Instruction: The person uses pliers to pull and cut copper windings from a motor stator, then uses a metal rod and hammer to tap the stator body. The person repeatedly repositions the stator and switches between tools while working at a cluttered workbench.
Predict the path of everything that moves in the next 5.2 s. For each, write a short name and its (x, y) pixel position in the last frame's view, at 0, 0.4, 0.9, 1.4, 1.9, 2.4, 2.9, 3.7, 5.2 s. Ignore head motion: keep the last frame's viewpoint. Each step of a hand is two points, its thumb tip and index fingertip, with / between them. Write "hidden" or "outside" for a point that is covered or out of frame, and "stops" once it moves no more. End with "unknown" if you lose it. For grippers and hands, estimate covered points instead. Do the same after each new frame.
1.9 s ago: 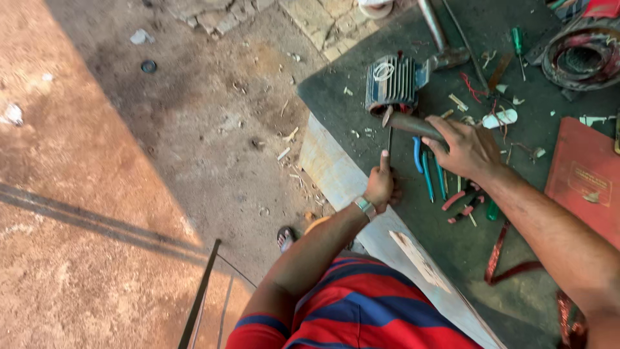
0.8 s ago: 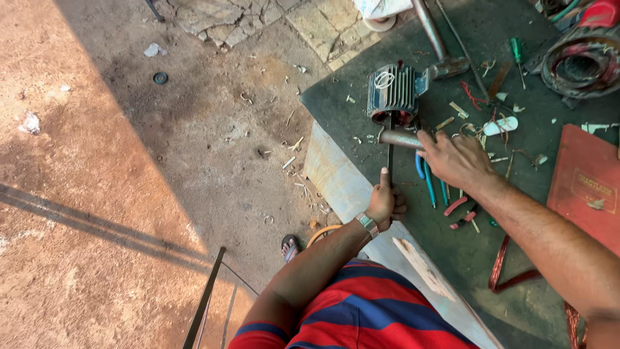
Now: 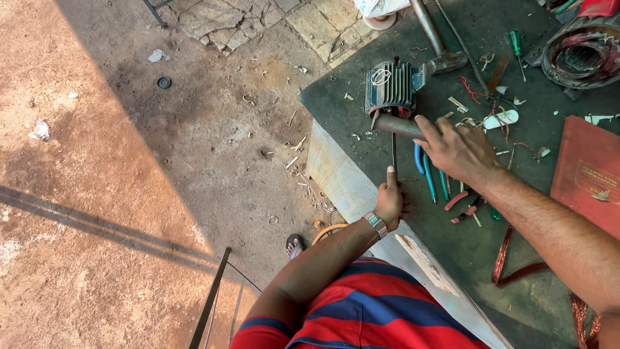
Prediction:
small finned motor stator: (392, 89) (392, 89) (392, 89) (392, 89) (392, 89) (392, 89) (392, 89) (392, 89) (384, 110)
long flat metal file: (393, 153) (394, 155) (391, 148) (392, 145) (391, 144) (390, 146) (387, 155) (314, 173) (288, 138)
thick steel rod with flared end: (409, 129) (415, 136) (416, 127) (416, 129) (415, 127) (414, 127) (413, 145) hidden (481, 173)
left hand: (388, 165)/(396, 192) (388, 164)/(398, 191) (386, 151)/(397, 177) (386, 146)/(396, 174) (385, 147)/(393, 174) (383, 151)/(389, 180) (381, 164)/(385, 192) (311, 214)/(308, 233) (293, 155)/(276, 167)
right hand: (419, 145)/(424, 119) (422, 147)/(428, 124) (421, 141)/(426, 119) (421, 143)/(431, 124) (424, 143)/(427, 119) (420, 142)/(425, 116) (416, 158)/(423, 135) (452, 145)/(458, 131) (374, 144)/(417, 104)

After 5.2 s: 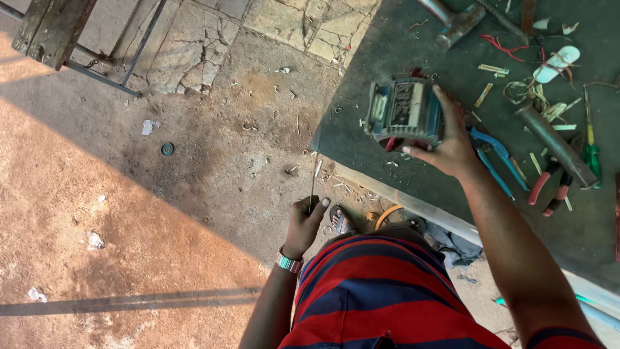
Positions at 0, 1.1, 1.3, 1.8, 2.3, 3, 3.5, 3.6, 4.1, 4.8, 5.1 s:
small finned motor stator: (405, 113) (413, 115) (413, 115) (420, 112) (424, 114) stops
long flat metal file: (314, 184) (396, 200) (402, 211) (403, 201) (400, 184) (405, 169) (405, 168) (406, 171) (413, 178) (411, 181) (409, 182)
thick steel rod with flared end: (557, 146) (557, 146) (557, 146) (557, 146) (545, 136) (549, 127) (490, 181) (481, 185) (466, 193) stops
left hand: (327, 201)/(316, 219) (384, 255)/(389, 271) (403, 266)/(407, 282) (405, 254)/(408, 269) (396, 216)/(400, 230) (405, 195)/(410, 207) (402, 197)/(410, 213) (405, 199)/(411, 217) (415, 209)/(420, 222) (413, 215)/(420, 229) (409, 218)/(418, 228)
right hand: (407, 151)/(439, 89) (506, 148)/(525, 117) (498, 158)/(509, 130) (430, 142)/(432, 95) (540, 150)/(563, 127) (532, 123)/(528, 123) (474, 190)/(470, 185) (463, 195)/(462, 192) (458, 198)/(461, 171) (455, 190)/(457, 162) (454, 194)/(454, 165)

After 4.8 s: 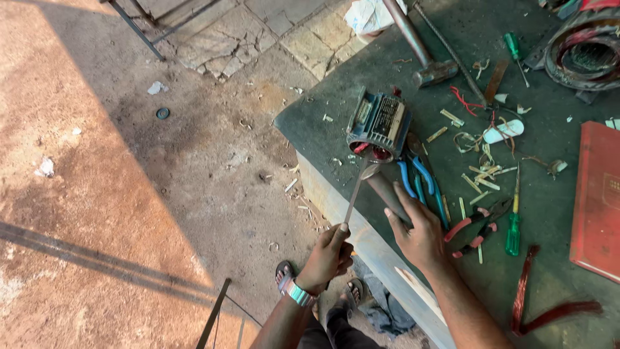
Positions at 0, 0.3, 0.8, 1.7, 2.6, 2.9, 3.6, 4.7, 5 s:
long flat metal file: (355, 194) (353, 196) (355, 192) (356, 187) (358, 185) (360, 180) (359, 183) (361, 184) (361, 178)
thick steel rod with flared end: (391, 201) (389, 205) (396, 222) (393, 196) (387, 189) (404, 183) (387, 181) (390, 192) (393, 192)
left hand: (344, 225)/(347, 243) (341, 230)/(346, 244) (346, 222)/(349, 235) (345, 216)/(348, 232) (350, 206)/(353, 222) (354, 202)/(356, 219) (351, 194)/(353, 215) (357, 196)/(360, 213) (360, 193)/(363, 209)
right hand: (387, 210)/(396, 183) (386, 215)/(393, 187) (392, 233)/(403, 206) (386, 208)/(402, 182) (383, 201)/(392, 172) (396, 195)/(410, 168) (388, 197)/(392, 165) (387, 205)/(395, 177) (387, 202)/(400, 177)

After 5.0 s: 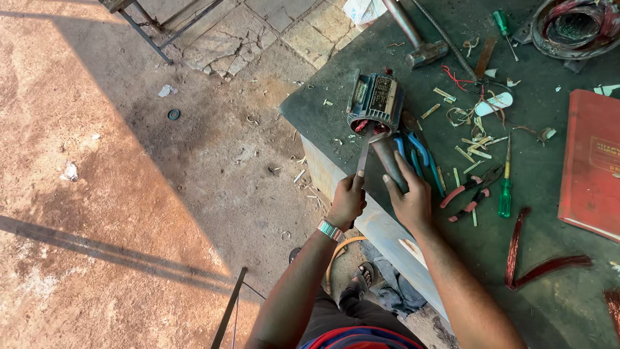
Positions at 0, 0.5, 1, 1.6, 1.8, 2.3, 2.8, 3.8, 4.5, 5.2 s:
long flat metal file: (362, 158) (361, 159) (357, 155) (356, 163) (357, 158) (354, 164) (353, 162) (355, 162) (352, 159) (346, 166)
thick steel rod with flared end: (391, 166) (385, 161) (391, 168) (378, 163) (394, 161) (379, 170) (387, 186) (387, 192) (387, 169) (369, 173)
left hand: (362, 172)/(366, 187) (359, 176)/(361, 187) (352, 171)/(352, 189) (354, 176)/(353, 192) (352, 178)/(352, 195) (348, 183)/(348, 199) (346, 185)/(346, 201) (349, 192)/(354, 202) (346, 184)/(348, 201) (340, 185)/(339, 201)
right hand: (386, 176)/(397, 153) (385, 169)/(396, 143) (387, 179)/(398, 155) (376, 173)/(389, 149) (384, 171)/(401, 148) (373, 184)/(385, 158) (378, 198)/(393, 175) (379, 203)/(394, 182) (374, 181)/(396, 159) (360, 186)/(375, 159)

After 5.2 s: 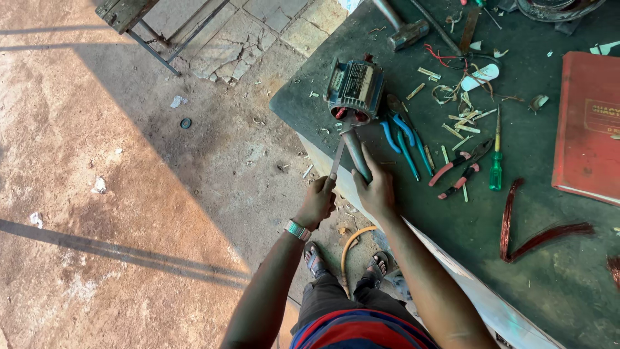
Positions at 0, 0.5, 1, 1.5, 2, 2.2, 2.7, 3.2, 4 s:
long flat metal file: (338, 155) (333, 159) (339, 151) (340, 145) (339, 147) (338, 151) (344, 136) (344, 139) (348, 132)
thick steel rod with flared end: (358, 159) (350, 161) (370, 162) (377, 146) (362, 149) (358, 149) (367, 146) (359, 145) (370, 154)
left hand: (333, 174)/(334, 190) (328, 175)/(328, 190) (332, 174)/(333, 191) (334, 169)/(335, 186) (332, 166)/(331, 184) (332, 165)/(332, 182) (340, 151)/(340, 168) (340, 150)/(339, 167) (346, 146)/(344, 164)
right hand: (351, 173)/(364, 145) (347, 173)/(361, 146) (360, 174)/(376, 148) (365, 159)/(385, 134) (355, 161)/(368, 135) (352, 164)/(363, 138) (357, 156)/(377, 132) (350, 155)/(360, 147) (355, 163)/(364, 157)

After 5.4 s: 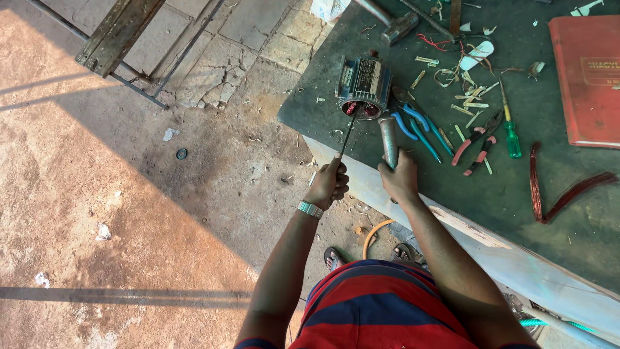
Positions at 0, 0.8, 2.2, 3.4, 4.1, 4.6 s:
thick steel rod with flared end: (390, 148) (385, 148) (380, 140) (368, 149) (378, 145) (380, 160)
left hand: (339, 153)/(338, 173) (355, 155)/(355, 172) (351, 153)/(351, 170) (348, 159)/(348, 177) (346, 160)/(345, 179) (345, 167)/(344, 185)
right hand: (380, 161)/(386, 155) (374, 161)/(381, 156) (364, 150)/(374, 144) (361, 159)/(367, 152) (365, 153)/(373, 147) (365, 164)/(373, 157)

